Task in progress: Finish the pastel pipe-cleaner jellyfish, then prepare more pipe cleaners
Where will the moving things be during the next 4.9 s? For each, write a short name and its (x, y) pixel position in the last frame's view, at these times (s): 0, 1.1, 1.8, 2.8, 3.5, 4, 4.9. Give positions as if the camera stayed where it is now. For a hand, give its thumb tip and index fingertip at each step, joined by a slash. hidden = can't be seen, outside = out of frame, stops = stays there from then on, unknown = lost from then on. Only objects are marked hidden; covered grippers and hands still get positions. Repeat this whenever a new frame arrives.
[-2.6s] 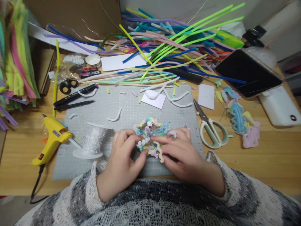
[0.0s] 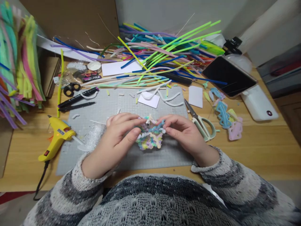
yellow hot glue gun: (58, 136) (58, 136) outside (125, 190) (126, 189) (127, 188) (35, 154)
short clear bead strand: hidden hidden (183, 128) (173, 183) (174, 183) (174, 178) (179, 151)
right hand: (164, 130)/(165, 130) (182, 123)/(182, 124) (187, 130)/(185, 131) (176, 180)/(177, 191) (177, 181)/(177, 192) (177, 177)/(178, 188) (181, 153)/(181, 159)

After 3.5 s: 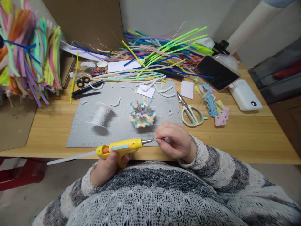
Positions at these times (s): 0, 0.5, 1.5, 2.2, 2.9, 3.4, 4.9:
yellow hot glue gun: (120, 151) (121, 152) (55, 124) (46, 126) (37, 127) stops
short clear bead strand: (155, 139) (155, 136) (162, 120) (162, 116) (158, 106) (158, 107) hidden
left hand: (109, 153)/(124, 159) (109, 153)/(126, 156) (66, 130)/(55, 132) unknown
right hand: (158, 140)/(156, 142) (158, 138)/(156, 140) (164, 124)/(163, 125) (164, 119)/(163, 121) (165, 107)/(165, 108) (166, 107)/(166, 108) (147, 115)/(149, 117)

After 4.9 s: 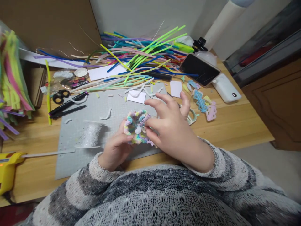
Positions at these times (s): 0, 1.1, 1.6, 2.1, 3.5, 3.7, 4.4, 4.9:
left hand: (134, 136)/(137, 116) (139, 141)/(135, 114) (134, 138)/(136, 114) (133, 136)/(140, 115) (137, 142)/(135, 115) (131, 136)/(134, 113) (120, 123)/(131, 116) (125, 125)/(134, 114)
right hand: (145, 127)/(147, 128) (145, 128)/(145, 128) (145, 127)/(145, 128) (145, 127)/(144, 127) (144, 129)/(145, 131) (147, 126)/(145, 124) (159, 113)/(157, 105) (146, 117)/(145, 116)

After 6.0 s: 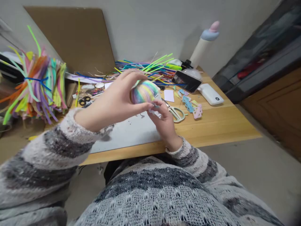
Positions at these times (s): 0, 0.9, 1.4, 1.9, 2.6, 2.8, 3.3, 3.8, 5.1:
pastel pipe-cleaner jellyfish: (144, 94) (155, 59) (152, 55) (143, 56) (132, 114) (133, 119) (134, 118) (133, 120) (135, 122)
left hand: (142, 84)/(143, 75) (167, 77)/(160, 42) (164, 69)/(155, 43) (157, 48)/(146, 57) (127, 103)/(135, 103) (127, 112)/(135, 109) (128, 111)/(136, 109) (127, 115)/(134, 111) (129, 115)/(136, 111)
right hand: (149, 112)/(148, 111) (151, 96)/(148, 95) (150, 96)/(148, 93) (150, 99)/(148, 96) (150, 117)/(147, 115) (144, 124)/(141, 121) (138, 121)/(137, 120) (139, 122)/(137, 123) (139, 123)/(139, 125)

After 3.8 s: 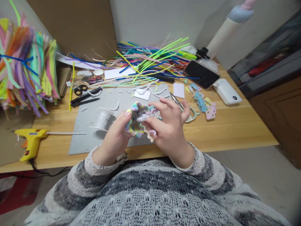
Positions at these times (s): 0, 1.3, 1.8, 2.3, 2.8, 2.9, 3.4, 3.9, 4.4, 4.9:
pastel pipe-cleaner jellyfish: (140, 119) (141, 121) (134, 118) (148, 122) (155, 123) (155, 121) (168, 78) (159, 62) hidden hidden
left hand: (132, 113)/(140, 107) (135, 113)/(142, 108) (124, 107)/(137, 106) (135, 110)/(141, 112) (128, 111)/(128, 105) (137, 118)/(132, 107) (131, 113)/(138, 108) (149, 116)/(147, 118) unknown
right hand: (147, 122)/(144, 123) (146, 123)/(146, 125) (161, 120)/(156, 119) (160, 107)/(144, 111) (171, 112)/(154, 109) (173, 112)/(158, 105) (165, 121)/(132, 57) unknown

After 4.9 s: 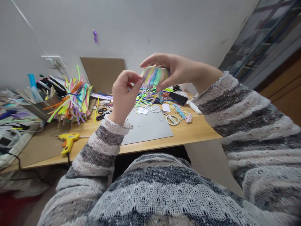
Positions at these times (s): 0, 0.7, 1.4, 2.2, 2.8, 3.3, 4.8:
pastel pipe-cleaner jellyfish: (155, 77) (153, 71) (150, 70) (149, 64) (142, 61) (145, 62) (145, 80)
left hand: (143, 82)/(139, 80) (148, 85)/(145, 86) (144, 86)/(146, 80) (145, 53)/(152, 61) (129, 46)/(147, 62) (135, 57)/(147, 61) (147, 78)/(140, 77)
right hand: (165, 41)/(143, 66) (154, 61)/(145, 62) (147, 81)/(143, 67) (144, 61)/(136, 44) (160, 69)/(161, 60) (154, 71)/(157, 78) (149, 88)/(150, 89)

